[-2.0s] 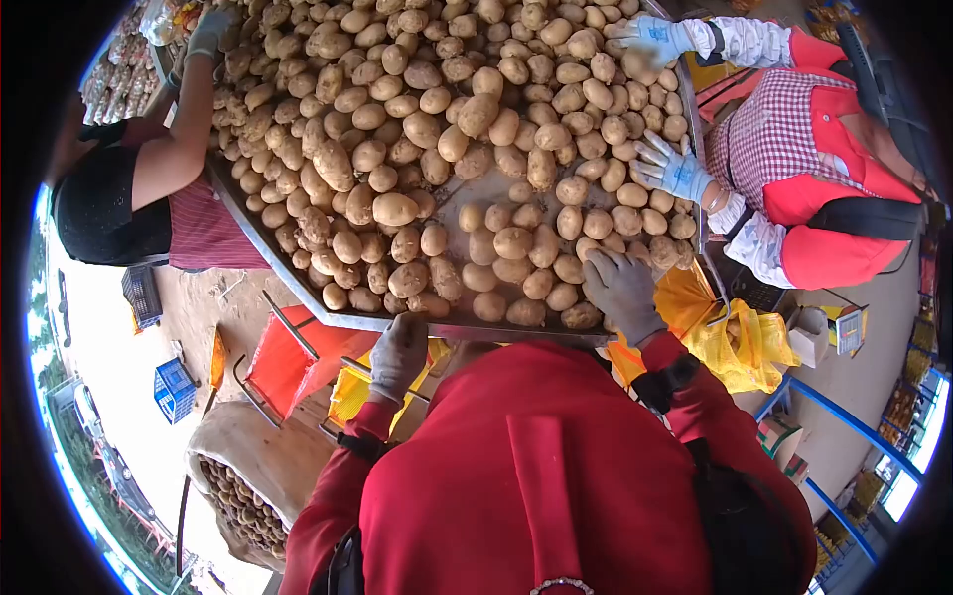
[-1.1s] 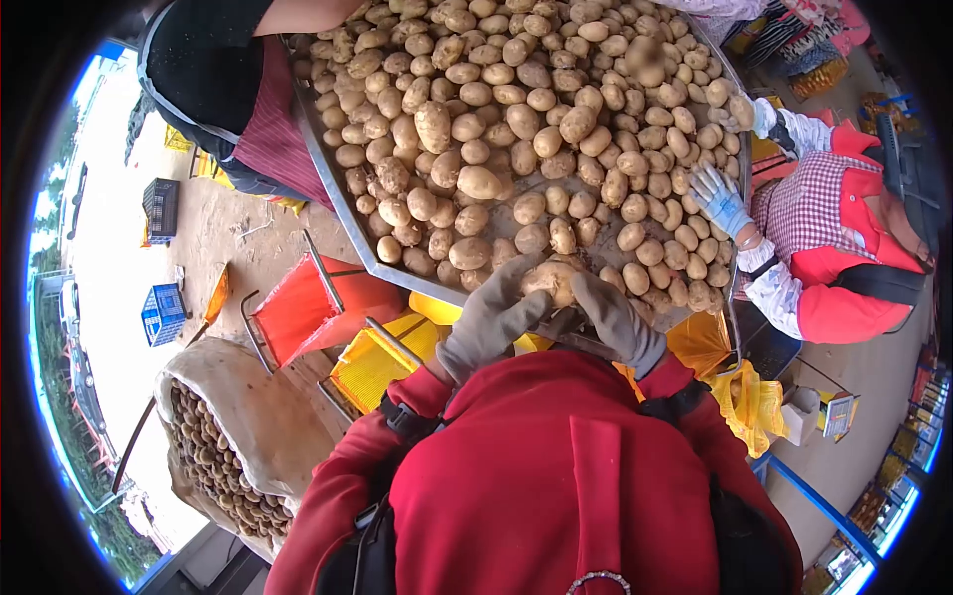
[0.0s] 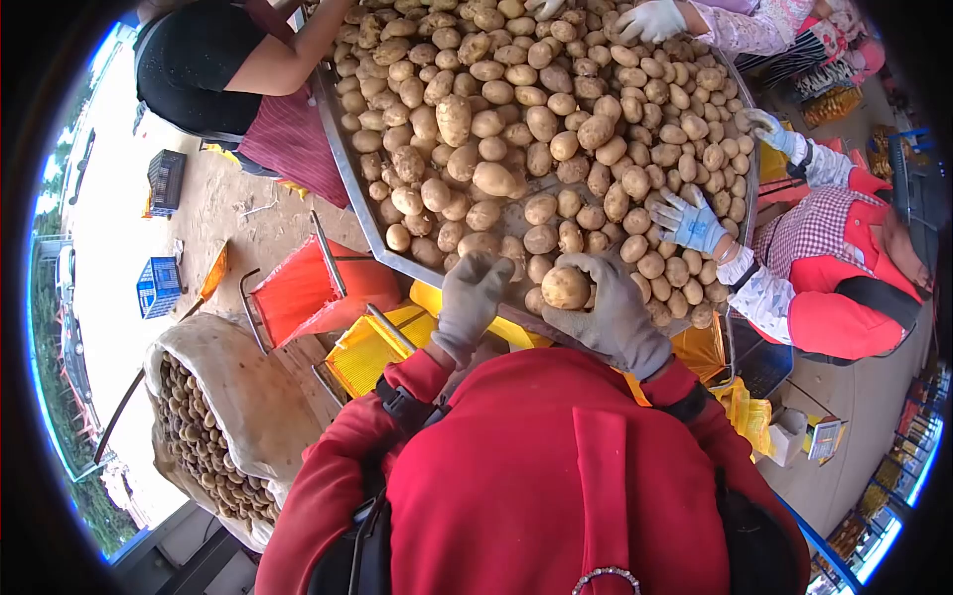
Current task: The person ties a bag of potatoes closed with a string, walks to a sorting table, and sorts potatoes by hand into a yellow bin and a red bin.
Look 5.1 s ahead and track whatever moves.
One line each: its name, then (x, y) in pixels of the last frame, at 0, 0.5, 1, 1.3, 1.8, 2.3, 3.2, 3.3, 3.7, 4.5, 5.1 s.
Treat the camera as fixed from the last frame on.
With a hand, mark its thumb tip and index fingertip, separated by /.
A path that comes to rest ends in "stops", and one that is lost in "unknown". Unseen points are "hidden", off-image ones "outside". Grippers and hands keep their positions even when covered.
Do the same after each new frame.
large pale oblong potato: (564, 287) (544, 295) (468, 306) (425, 329) hidden hidden hidden hidden hidden hidden hidden
large tan potato: hidden hidden hidden hidden hidden hidden (535, 226) (526, 241) (499, 273) (493, 305) hidden
left hand: (514, 273)/(512, 267) (525, 262)/(517, 257) (441, 313)/(433, 311) (438, 358)/(436, 332) (379, 316)/(360, 285) (592, 247)/(597, 203) (539, 247)/(531, 184) (528, 265)/(506, 194) (472, 234)/(468, 229) (492, 268)/(492, 241) (377, 363)/(363, 352)
right hand: (547, 311)/(566, 262) (561, 265)/(528, 299) (475, 275)/(454, 307) (424, 326)/(426, 326) (500, 287)/(496, 277) (612, 293)/(608, 285) (534, 255)/(528, 212) (527, 242)/(518, 223) (487, 307)/(518, 252) (500, 284)/(481, 328) (532, 284)/(533, 290)

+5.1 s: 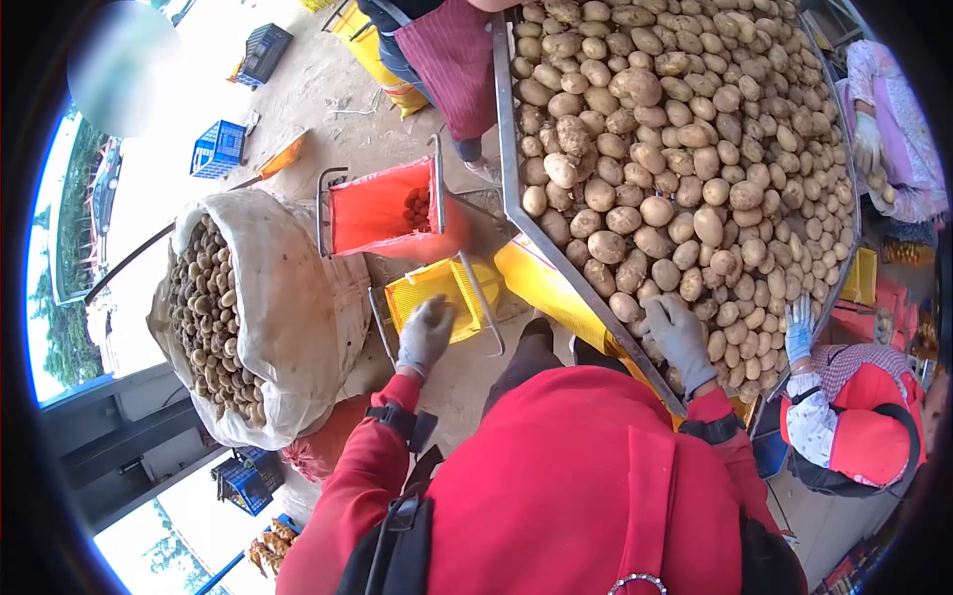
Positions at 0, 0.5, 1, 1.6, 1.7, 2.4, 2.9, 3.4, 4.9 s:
oval brown potato: hidden hidden hidden (739, 297) (726, 309) (674, 322) (625, 343) (484, 321) hidden
left hand: (452, 314)/(440, 297) (641, 194)/(631, 159) (668, 297)/(686, 253) (715, 301)/(716, 274) (710, 301)/(708, 276) (675, 356)/(677, 287) (631, 373)/(634, 307) (461, 295)/(482, 297) (619, 291)/(622, 286)
right hand: (651, 305)/(646, 310) (699, 331)/(697, 323) (738, 209)/(747, 181) (736, 321)/(748, 270) (704, 330)/(738, 277) (698, 330)/(721, 289) (709, 257)/(709, 250) (671, 249)/(678, 221) (728, 313)/(740, 307)

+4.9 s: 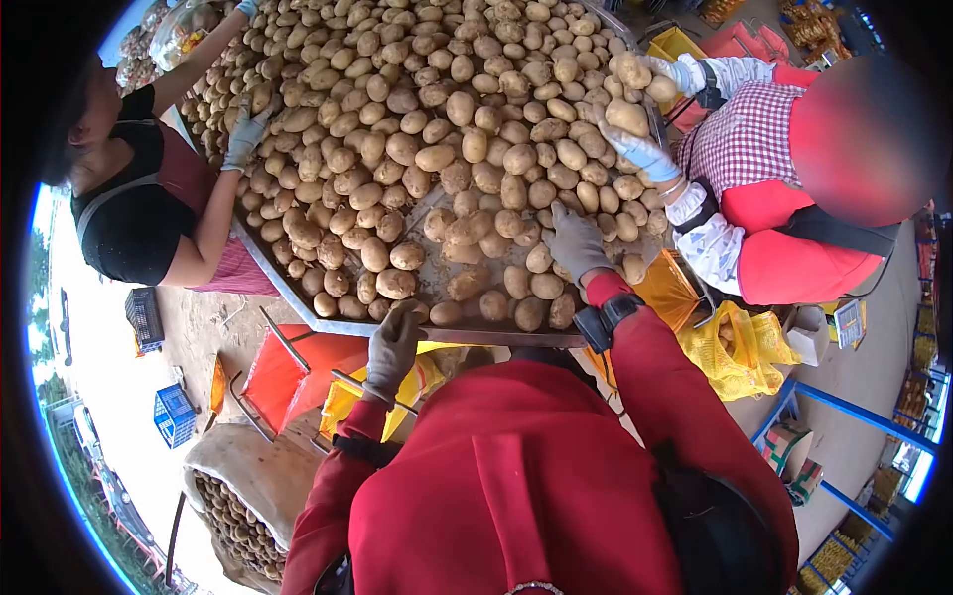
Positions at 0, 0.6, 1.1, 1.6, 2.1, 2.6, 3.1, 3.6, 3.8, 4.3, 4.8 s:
left hand: (413, 315)/(419, 306) (434, 337)/(444, 319) (424, 356)/(431, 342) (425, 360)/(430, 321) (359, 382)/(383, 371) (270, 437)/(280, 417) (448, 328)/(458, 302) (448, 324)/(459, 306) (450, 327)/(463, 305) (448, 331)/(462, 303) (399, 321)/(413, 322)
right hand: (544, 229)/(556, 211) (492, 273)/(486, 235) (474, 287)/(458, 275) (461, 244)/(459, 210) (414, 289)/(402, 267) (411, 312)/(391, 291) (584, 321)/(576, 310) (582, 261)/(585, 252) (550, 267)/(549, 246) (463, 281)/(451, 260) (514, 270)/(504, 258)

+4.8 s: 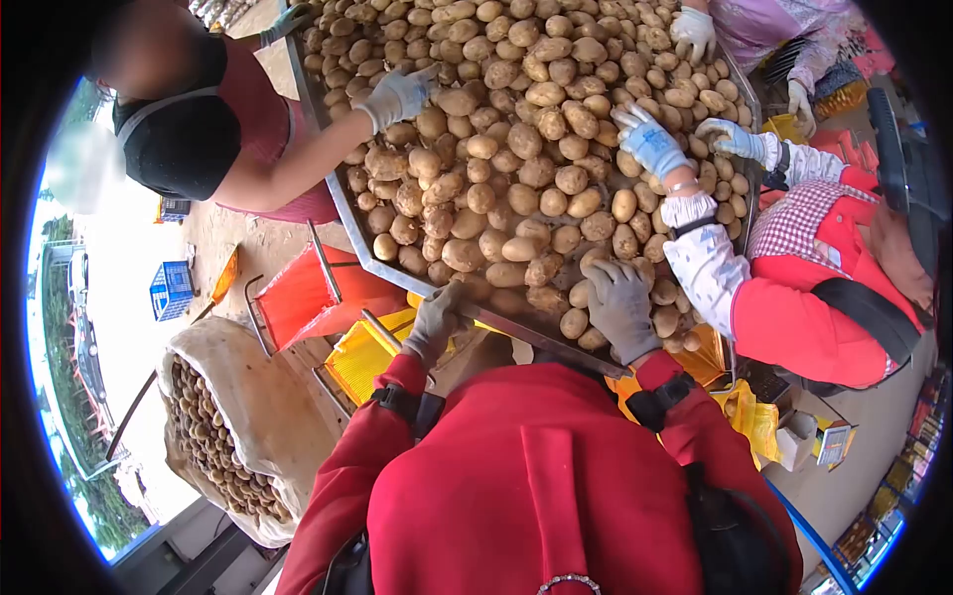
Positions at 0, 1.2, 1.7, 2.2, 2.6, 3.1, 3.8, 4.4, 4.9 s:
left hand: (464, 292)/(475, 296) (305, 340)/(316, 329) (421, 276)/(421, 256) (502, 212)/(488, 165) (539, 303)/(555, 281) (477, 218)/(499, 225) (441, 301)/(453, 285) (410, 333)/(410, 309) (378, 351)/(380, 328)
right hand: (591, 286)/(587, 271) (523, 272)/(515, 254) (528, 291)/(517, 264) (579, 290)/(582, 267) (611, 174)/(611, 176) (548, 200)/(553, 188) (490, 221)/(486, 192) (417, 227)/(410, 214) (469, 249)/(461, 232)

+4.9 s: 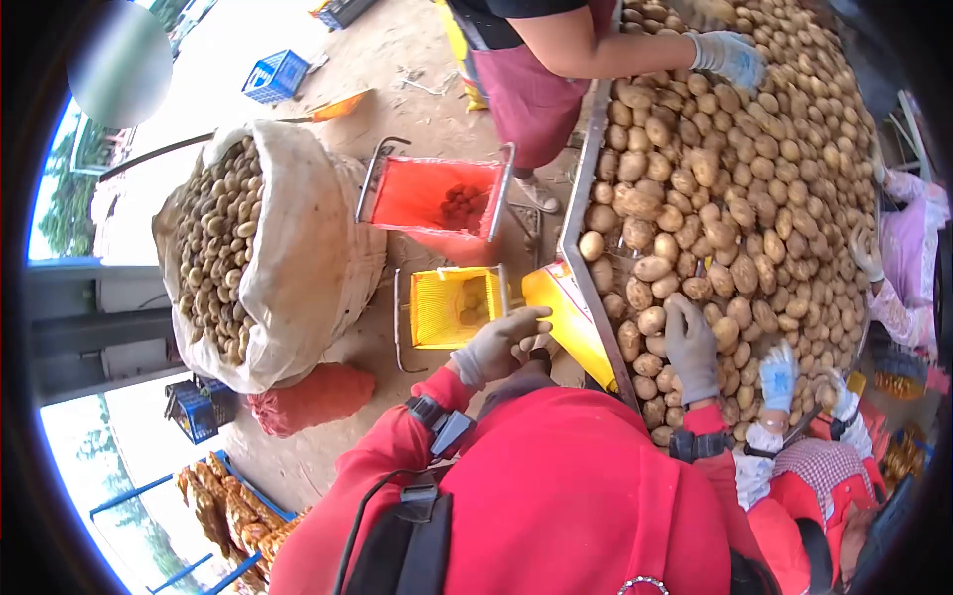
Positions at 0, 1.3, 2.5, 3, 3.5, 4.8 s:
rough brown potato: hidden hidden hidden hidden (729, 317) (566, 367)
left hand: (526, 330)/(542, 311) (648, 363)/(660, 316) (688, 340)/(698, 331) (633, 324)/(639, 311) (714, 313)/(713, 298) (552, 326)/(579, 342)
right hand: (668, 318)/(675, 301) (684, 441)/(691, 429) (688, 367)/(721, 327) (711, 243)/(723, 222) (749, 345)/(722, 298) (663, 221)/(670, 197)

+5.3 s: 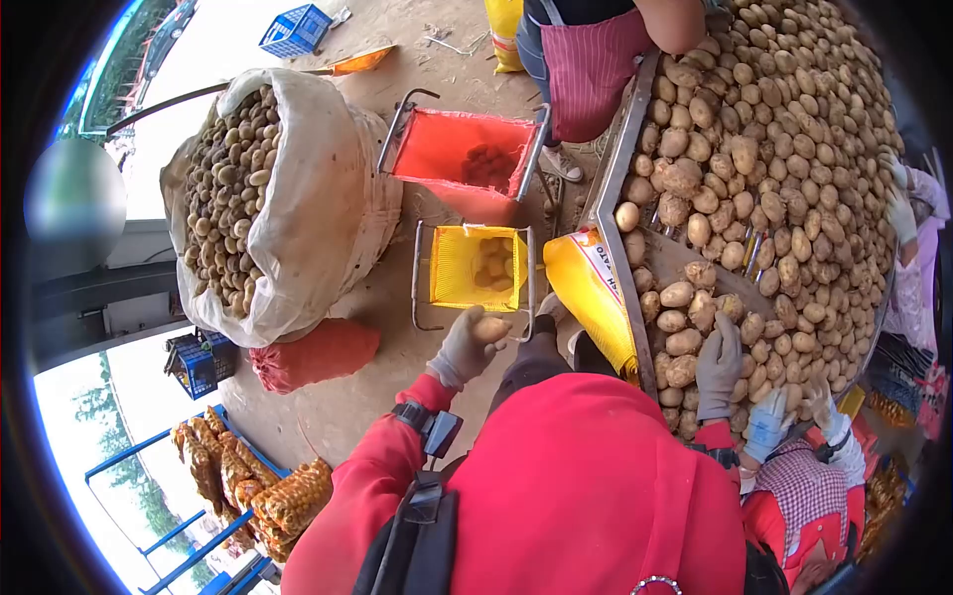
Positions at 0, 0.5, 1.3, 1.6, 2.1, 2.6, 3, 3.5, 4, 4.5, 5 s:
left hand: (496, 342)/(494, 311) (624, 315)/(633, 301) (661, 283)/(655, 292) (662, 279)/(657, 288) (653, 267)/(647, 275) (643, 268)/(641, 270) (655, 271)/(651, 270) (652, 298)/(648, 297) (632, 287)/(628, 287) (633, 285)/(630, 284) (638, 281)/(635, 282)
right hand: (716, 328)/(718, 310) (660, 425)/(662, 415) (696, 415)/(705, 396) (739, 301)/(753, 294) (860, 227)/(867, 230) (761, 249)/(770, 243) (825, 276)/(837, 264) (700, 336)/(715, 321) (769, 314)/(778, 301) (805, 264)/(812, 255) (765, 312)/(775, 310)

